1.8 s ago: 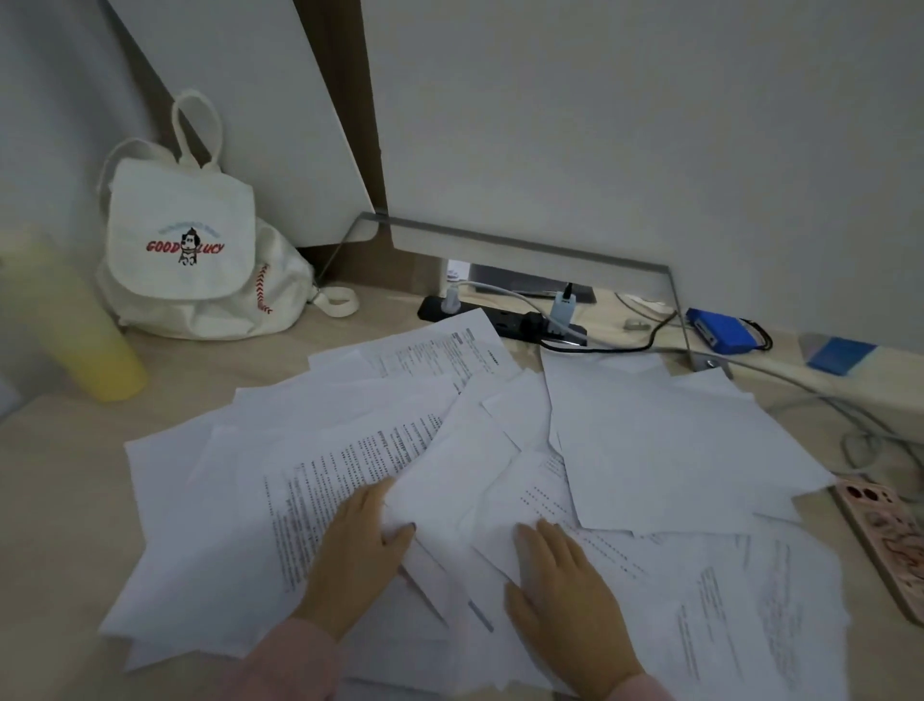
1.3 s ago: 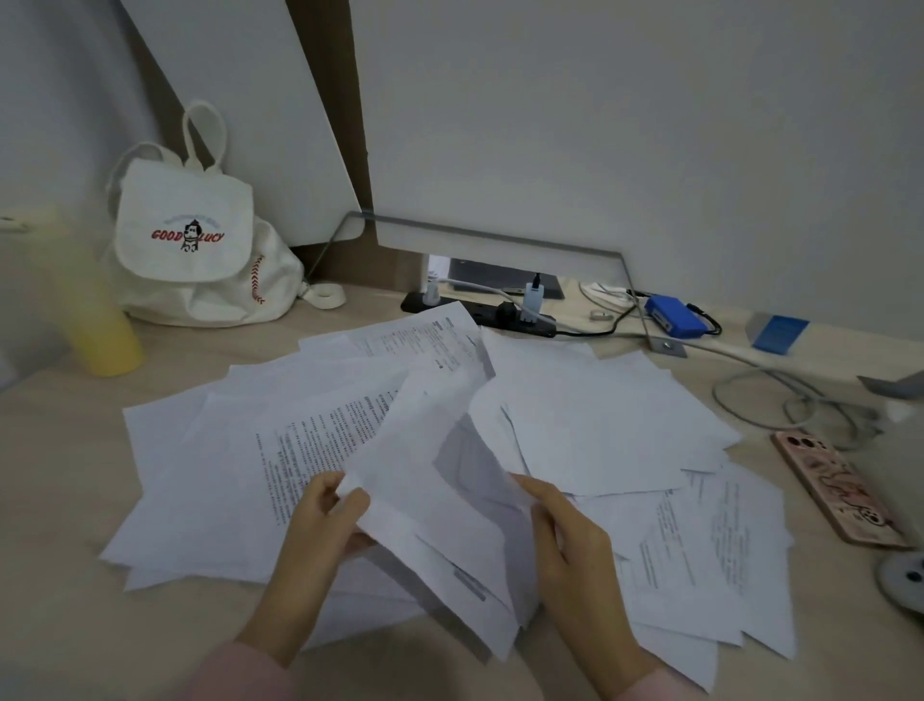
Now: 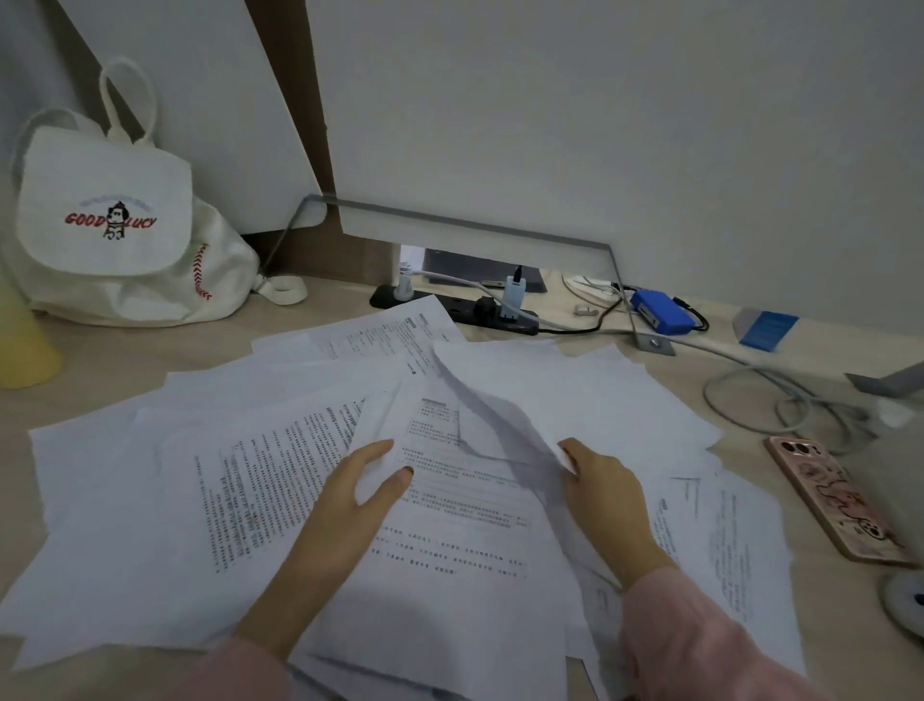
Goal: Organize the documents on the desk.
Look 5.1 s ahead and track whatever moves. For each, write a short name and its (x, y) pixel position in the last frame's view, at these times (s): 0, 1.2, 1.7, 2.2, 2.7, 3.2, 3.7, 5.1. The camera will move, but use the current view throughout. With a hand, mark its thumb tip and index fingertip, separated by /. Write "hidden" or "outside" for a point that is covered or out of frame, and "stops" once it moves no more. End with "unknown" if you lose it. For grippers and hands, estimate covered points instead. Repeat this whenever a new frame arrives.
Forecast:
sheet with bold-headed paragraphs: (527, 405) (356, 535) (369, 536) hidden hidden hidden hidden hidden
sheet with bold-headed paragraphs: hidden (572, 414) (473, 418) (390, 427) (374, 546) (371, 545) (368, 548) hidden
sheet with bold-headed paragraphs: hidden hidden hidden hidden (560, 432) (572, 421) (475, 327) (328, 551)
sheet with boxed text: (448, 528) (500, 528) stops
left hand: (410, 466)/(403, 434) (297, 520)/(300, 486) (278, 521)/(273, 495) (285, 521)/(290, 502) (280, 507)/(293, 504) (282, 528)/(286, 498) (282, 527)/(288, 500) (242, 535)/(243, 511)
right hand: (566, 465)/(566, 469) (513, 461)/(530, 416) (508, 402)/(514, 428) (512, 342)/(482, 329) (458, 419)/(443, 419) (554, 477)/(544, 462) (544, 372)/(518, 348) (480, 419)/(486, 391)

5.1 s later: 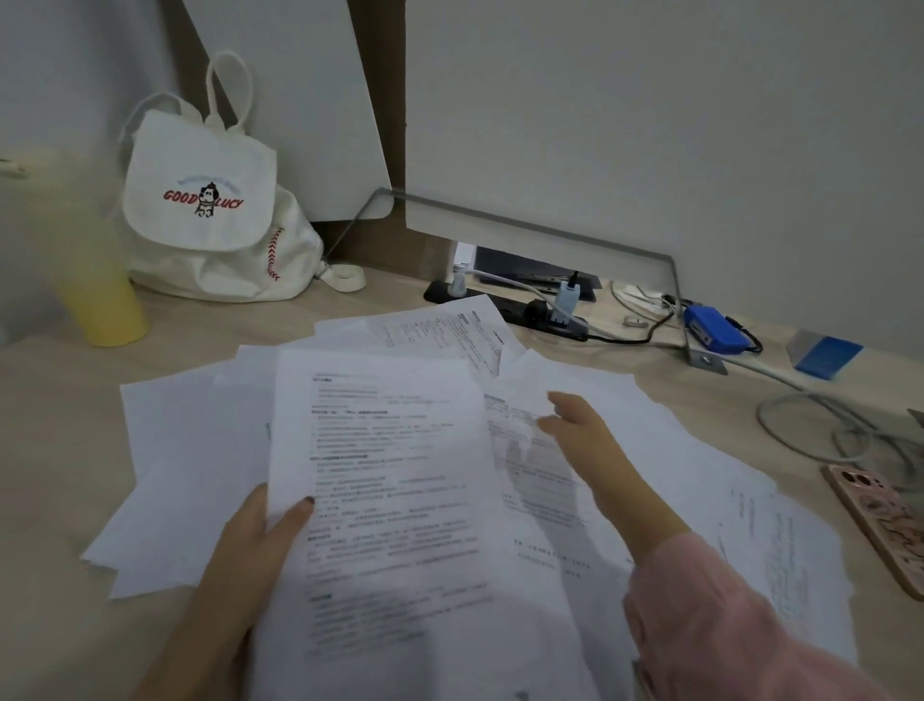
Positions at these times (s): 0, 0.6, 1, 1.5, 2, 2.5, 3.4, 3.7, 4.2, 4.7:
sheet with bold-headed paragraphs: (397, 520) (371, 574) (334, 602) (215, 637) hidden hidden hidden hidden hidden hidden
sheet with boxed text: (541, 499) (529, 508) (686, 394) (389, 542) (348, 574) (347, 574) (235, 611) hidden hidden hidden
sheet with boxed text: hidden hidden hidden (583, 539) (583, 539) (548, 524) outside outside (307, 644) (311, 647)
sheet with bold-headed paragraphs: hidden hidden hidden hidden hidden hidden hidden (588, 487) (588, 487) (553, 465)
left hand: (311, 499)/(311, 477) (309, 542)/(323, 518) (250, 557)/(266, 523) (204, 505)/(244, 493) (252, 561)/(257, 527) (250, 563)/(255, 529) (210, 523)/(242, 511) (253, 549)/(258, 528) (239, 567)/(252, 543) (237, 568)/(252, 538)
right hand: (540, 414)/(544, 387) (561, 553)/(552, 532) (724, 477)/(717, 445) (489, 540)/(471, 534) (548, 513)/(570, 471) (591, 510)/(570, 469) (507, 494)/(481, 484) (473, 536)/(459, 528) (540, 531)/(589, 460) (598, 492)/(573, 472)

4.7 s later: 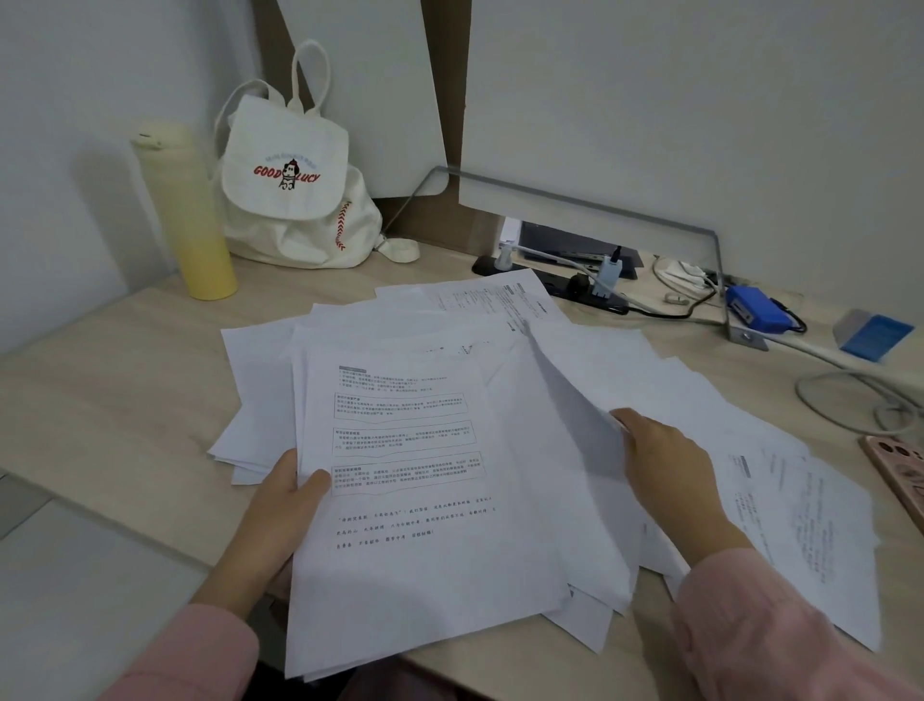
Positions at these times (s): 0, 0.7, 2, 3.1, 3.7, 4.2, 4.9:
sheet with boxed text: (411, 491) (359, 526) hidden hidden hidden hidden hidden
sheet with bold-headed paragraphs: (599, 390) (463, 409) (410, 491) (353, 508) (348, 497) hidden hidden
densely printed sheet with corner logo: hidden hidden (593, 277) (484, 481) (480, 492) (414, 476) (470, 359)
left hand: (327, 471)/(337, 451) (325, 460)/(341, 460) (341, 467)/(339, 446) (345, 452)/(343, 443) (339, 445)/(345, 438) (337, 451)/(343, 427) (378, 394)/(371, 349)
right hand: (635, 433)/(612, 418) (584, 452)/(572, 421) (636, 425)/(602, 371) (608, 465)/(574, 453) (552, 441)/(520, 437) (497, 435)/(522, 397) (565, 405)/(549, 374)

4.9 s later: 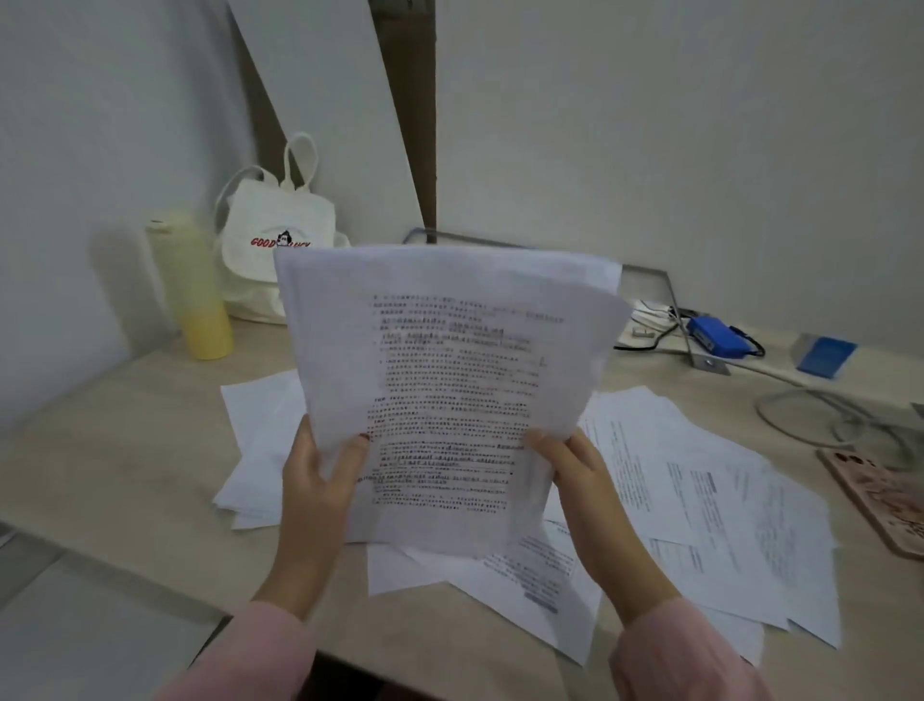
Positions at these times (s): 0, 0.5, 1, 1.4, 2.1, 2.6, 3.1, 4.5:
densely printed sheet with corner logo: (448, 397) (457, 376) (348, 454) (298, 463) (276, 458) stops
sheet with bold-headed paragraphs: (621, 463) (621, 463) (621, 463) (621, 463) (621, 463) (589, 456) (686, 477) (528, 574)
sheet with boxed text and shaded heading: (534, 578) (534, 578) (534, 578) (534, 578) (534, 578) (555, 568) (564, 520) (494, 467)
left hand: (363, 432)/(355, 393) (367, 429)/(362, 412) (199, 480)/(217, 465) (131, 465)/(135, 463) (401, 459)/(395, 432) (482, 462)/(461, 436) (491, 493)/(495, 481) (454, 494)/(471, 468)
right hand: (527, 432)/(513, 406) (533, 428)/(516, 404) (413, 468)/(395, 445) (315, 488)/(304, 457) (596, 474)/(598, 463) (689, 515)/(677, 515) (748, 571)/(749, 572) (539, 470)/(523, 392)

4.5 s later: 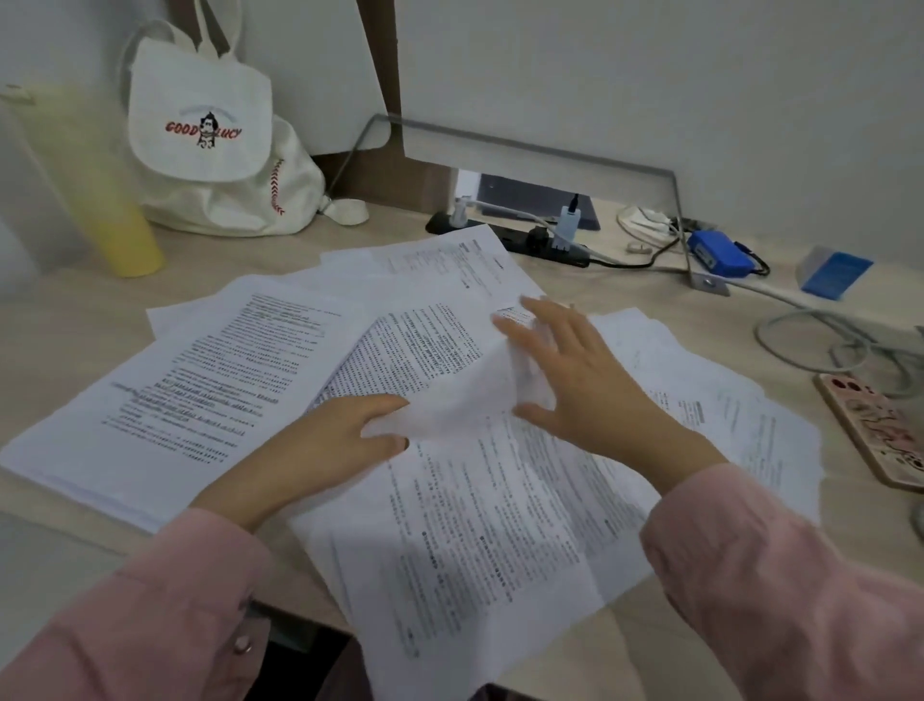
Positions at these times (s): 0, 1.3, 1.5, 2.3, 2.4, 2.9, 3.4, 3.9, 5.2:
sheet with bold-headed paragraphs: (484, 535) (522, 451) (520, 450) (527, 482) (525, 491) (482, 401) hidden hidden hidden
sheet with boxed text: hidden (659, 448) (662, 447) (669, 356) (618, 358) (552, 491) (523, 492) (511, 457) (433, 554)
sheet with bold-headed paragraphs: hidden hidden hidden hidden hidden hidden (744, 419) (744, 419) (514, 433)
left hand: (411, 434)/(432, 404) (440, 424)/(427, 407) (439, 423)/(427, 405) (447, 439)/(456, 425) (448, 443)/(460, 430) (426, 400)/(449, 418) (451, 447)/(461, 427) (429, 434)/(440, 413) (447, 423)/(431, 378)
right hand: (510, 406)/(494, 317) (725, 457)/(737, 447) (703, 469)/(697, 460) (740, 459)/(726, 432) (721, 454)/(704, 430) (660, 386)/(667, 401) (601, 387)/(612, 340) (678, 507)/(692, 453) (490, 467)/(477, 435)

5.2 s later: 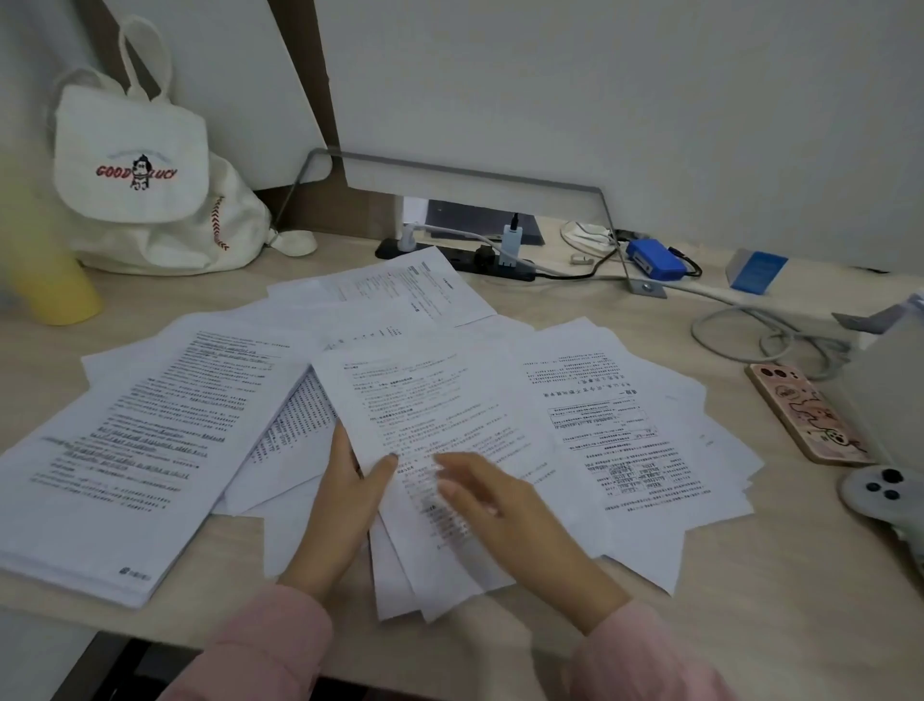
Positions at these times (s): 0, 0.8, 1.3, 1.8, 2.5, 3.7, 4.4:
sheet with bold-headed paragraphs: (448, 448) (473, 457) (483, 460) (479, 462) (484, 462) (401, 387) (412, 377)
worksheet with large title and dense text: (614, 434) (613, 435) (627, 424) (635, 429) (661, 427) (530, 507) (656, 576)
left hand: (397, 444)/(379, 401) (397, 453)/(383, 403) (398, 453)/(388, 409) (394, 454)/(391, 413) (395, 455)/(391, 413) (394, 438)/(416, 435) (384, 450)/(358, 402)
right hand: (438, 483)/(425, 454) (704, 455)/(746, 436) (666, 467)/(660, 442) (708, 466)/(692, 446) (733, 465)/(743, 470) (554, 374)/(563, 381) (720, 429)/(722, 460)

